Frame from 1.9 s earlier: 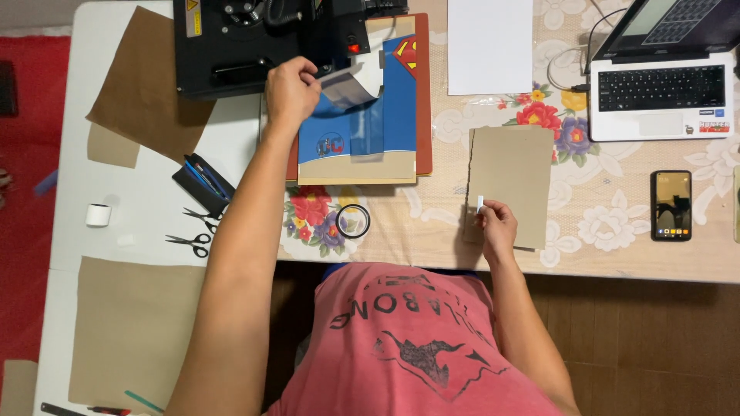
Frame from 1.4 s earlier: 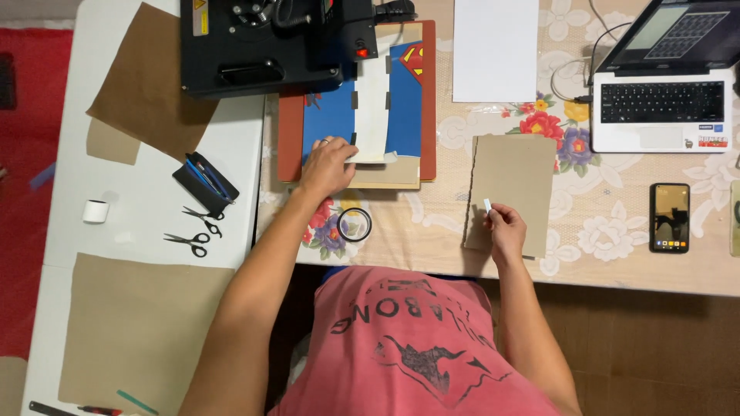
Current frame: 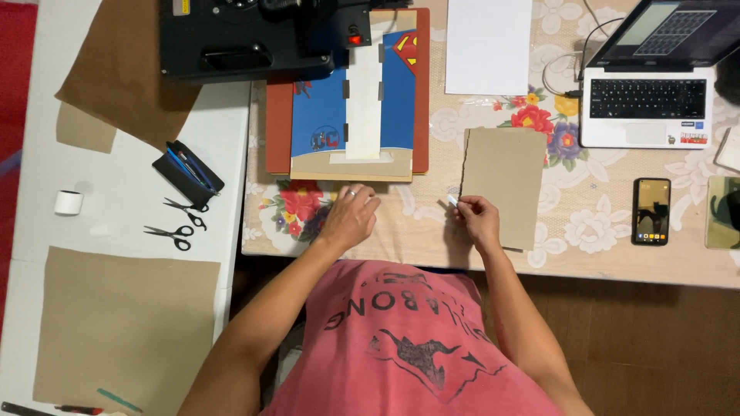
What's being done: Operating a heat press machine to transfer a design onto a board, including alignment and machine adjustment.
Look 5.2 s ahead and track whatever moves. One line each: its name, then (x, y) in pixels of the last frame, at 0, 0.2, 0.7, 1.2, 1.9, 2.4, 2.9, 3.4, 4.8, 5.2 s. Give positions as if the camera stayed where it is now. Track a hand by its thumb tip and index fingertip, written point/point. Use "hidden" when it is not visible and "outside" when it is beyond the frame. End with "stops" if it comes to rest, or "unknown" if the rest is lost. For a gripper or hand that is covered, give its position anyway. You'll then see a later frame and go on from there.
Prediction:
small white tape strip: (452, 201) (433, 206) (426, 211) (426, 211) (426, 211) (426, 211) (426, 211) hidden (425, 209) (420, 213)
left hand: (371, 212)/(377, 206) (384, 235)/(387, 231) (388, 235)/(389, 229) (359, 195)/(358, 193) (377, 146)/(366, 138) (376, 149)/(367, 139) (358, 179)/(349, 171) (310, 205)/(320, 209) (327, 230)/(326, 229) (337, 225)/(336, 223)
right hand: (458, 203)/(460, 198) (442, 208)/(442, 203) (442, 200)/(443, 199) (394, 114)/(395, 104) (378, 100)/(381, 91) (373, 98)/(378, 91) (356, 135)/(347, 115) (450, 184)/(431, 185) (417, 219)/(430, 209) (416, 217)/(421, 214)

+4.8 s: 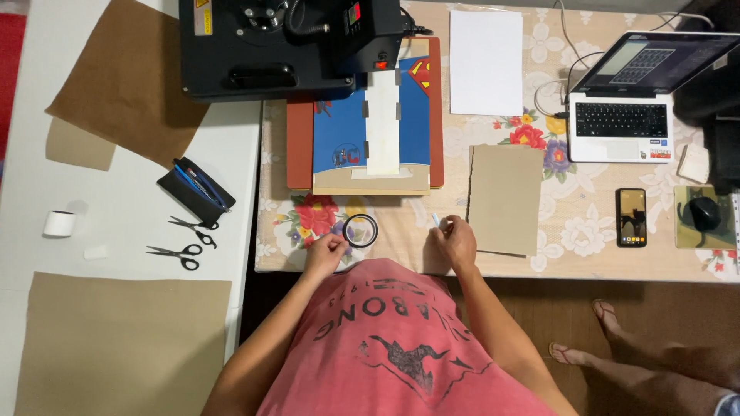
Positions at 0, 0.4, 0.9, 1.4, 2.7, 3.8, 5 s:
small white tape strip: (438, 221) (434, 224) (444, 224) (436, 221) hidden hidden (410, 184)
left hand: (348, 244)/(345, 243) (361, 238)/(359, 236) (367, 241)/(363, 240) (365, 244)/(364, 242) (382, 177)/(375, 173) (395, 165)/(395, 164) (404, 183)/(401, 165)
right hand: (435, 230)/(445, 221) (432, 228)/(436, 225) (436, 227)/(447, 219) (437, 222)/(439, 219) (389, 197)/(393, 171) (404, 192)/(402, 173) (415, 189)/(413, 182)

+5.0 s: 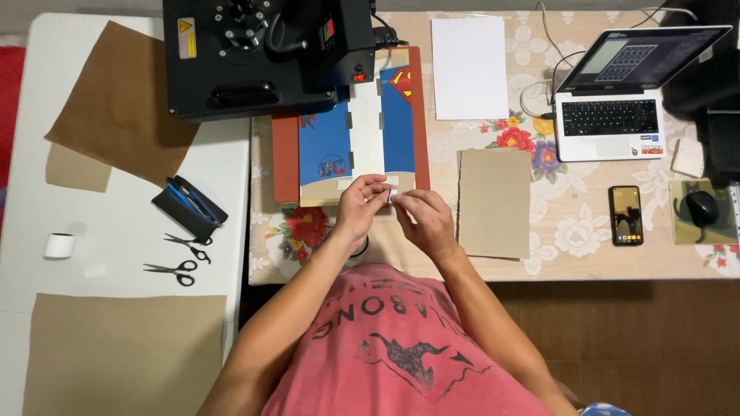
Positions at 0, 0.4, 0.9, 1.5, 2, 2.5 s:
small white tape strip: (393, 195) (401, 205) (402, 221) (398, 225) hidden hidden
left hand: (389, 194)/(385, 177) (395, 211)/(387, 180) (405, 229)/(397, 199) (400, 228)/(386, 195) (399, 241)/(401, 240) (400, 254)/(403, 250)
right hand: (398, 201)/(394, 194) (402, 218)/(406, 224) (409, 222)/(419, 220) (407, 226)/(399, 220) (406, 239)/(396, 236) (407, 255)/(400, 246)

